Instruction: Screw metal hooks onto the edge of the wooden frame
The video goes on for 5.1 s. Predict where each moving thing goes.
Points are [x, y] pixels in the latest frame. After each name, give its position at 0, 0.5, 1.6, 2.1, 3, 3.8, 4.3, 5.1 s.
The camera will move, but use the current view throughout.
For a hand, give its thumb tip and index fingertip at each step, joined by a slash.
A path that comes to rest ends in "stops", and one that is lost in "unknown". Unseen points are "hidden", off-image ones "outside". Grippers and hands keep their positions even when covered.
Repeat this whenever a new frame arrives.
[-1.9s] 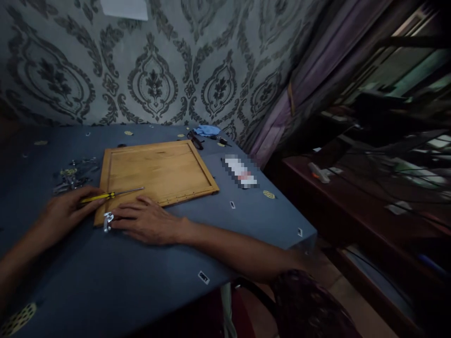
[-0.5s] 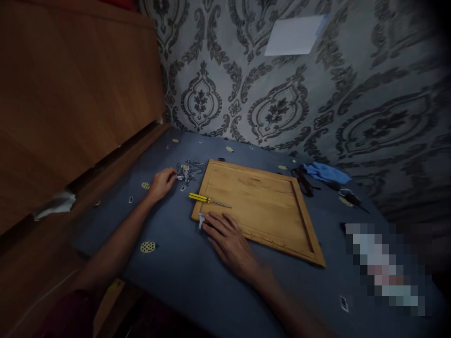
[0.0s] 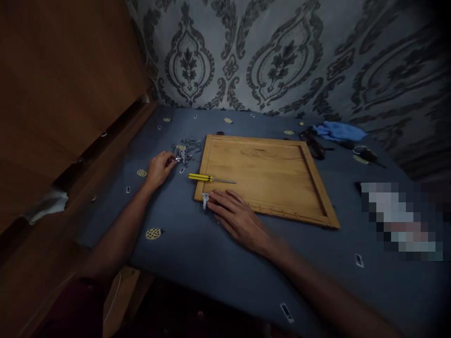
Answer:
silver metal hook: [177, 160] [177, 160] [196, 163] [242, 193] [231, 200] [225, 203] [220, 204] [217, 203]
left hand: [176, 161]/[177, 160] [176, 161]/[175, 161] [200, 163]/[195, 166] [232, 186]/[240, 182] [232, 195]/[229, 181] [220, 211]/[224, 187] [222, 218]/[218, 200] [217, 213]/[216, 201]
right hand: [217, 214]/[204, 205] [219, 212]/[206, 201] [230, 198]/[222, 191] [239, 199]/[236, 204] [228, 210]/[223, 213] [220, 210]/[220, 217] [215, 210]/[218, 218] [230, 211]/[222, 206]

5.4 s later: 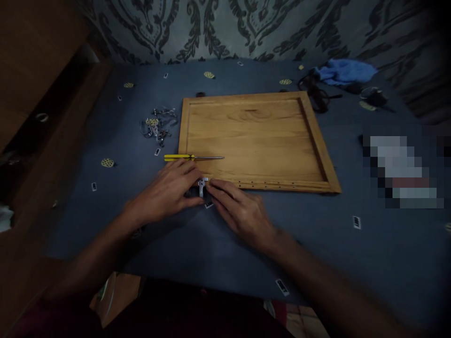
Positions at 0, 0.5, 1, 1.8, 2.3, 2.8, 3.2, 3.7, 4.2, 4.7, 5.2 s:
left hand: [204, 197]/[199, 185] [203, 198]/[199, 185] [197, 199]/[198, 181] [201, 198]/[198, 183] [200, 198]/[198, 184] [200, 198]/[199, 185] [198, 198]/[199, 181] [194, 197]/[196, 182] [193, 200]/[197, 182] [199, 197]/[199, 184] [199, 198]/[200, 184]

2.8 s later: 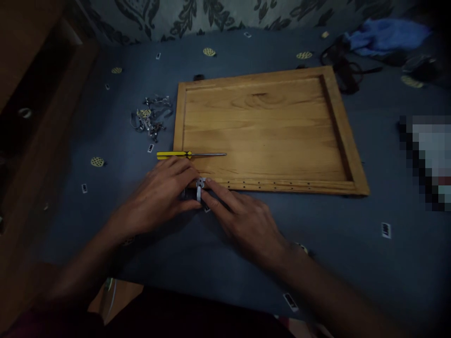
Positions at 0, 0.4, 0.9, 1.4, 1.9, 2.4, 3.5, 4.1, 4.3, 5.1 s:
left hand: [198, 200]/[197, 186] [195, 201]/[196, 183] [191, 200]/[193, 183] [190, 203]/[194, 183] [197, 200]/[196, 185] [196, 200]/[197, 185] [197, 199]/[198, 185] [197, 199]/[199, 185] [197, 199]/[200, 184] [168, 154]/[170, 149]

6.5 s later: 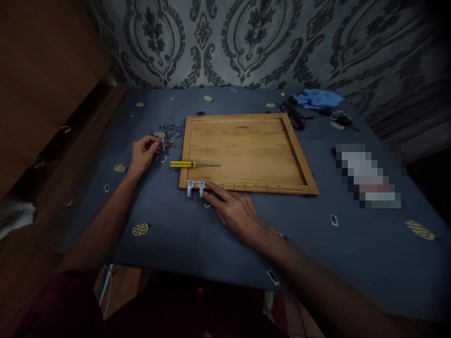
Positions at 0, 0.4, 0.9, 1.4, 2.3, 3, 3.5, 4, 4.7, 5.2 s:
left hand: [160, 142]/[160, 143] [161, 143]/[160, 143] [205, 198]/[203, 179] [204, 198]/[201, 185] [203, 199]/[202, 184] [166, 150]/[171, 150] [150, 151]/[163, 140] [145, 152]/[153, 156] [153, 151]/[153, 153] [150, 142]/[145, 143]

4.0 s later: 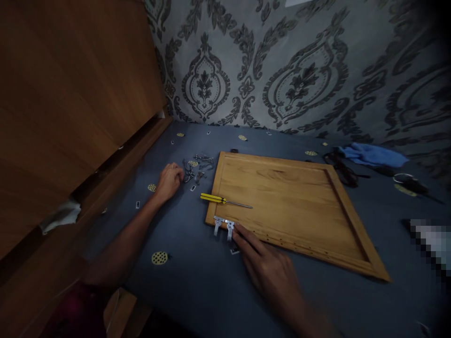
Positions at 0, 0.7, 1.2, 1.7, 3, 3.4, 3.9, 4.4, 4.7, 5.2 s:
silver metal hook: hidden hidden hidden hidden [183, 190] [181, 201] [179, 207] [187, 199] [225, 194] [234, 206]
left hand: [177, 176]/[183, 181] [185, 177]/[184, 179] [184, 169]/[179, 169] [183, 170]/[181, 172] [176, 188]/[180, 184] [180, 197]/[180, 200] [175, 209]/[176, 211] [183, 206]/[182, 203] [221, 188]/[229, 188] [229, 197]/[238, 199]

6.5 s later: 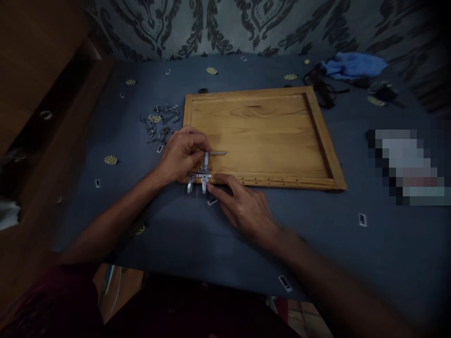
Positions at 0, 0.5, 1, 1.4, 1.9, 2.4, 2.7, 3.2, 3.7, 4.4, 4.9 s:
silver metal hook: [206, 162] [206, 164] [207, 163] [207, 164] [205, 162] [142, 151] [144, 154] hidden hidden [140, 150] [140, 150]
left hand: [198, 153]/[210, 152] [199, 154]/[210, 154] [198, 155]/[210, 153] [198, 155]/[210, 153] [197, 151]/[208, 150] [144, 143]/[141, 141] [138, 147]/[146, 141] [149, 143]/[154, 143] [145, 146]/[155, 144] [159, 169]/[162, 169] [155, 168]/[161, 167]

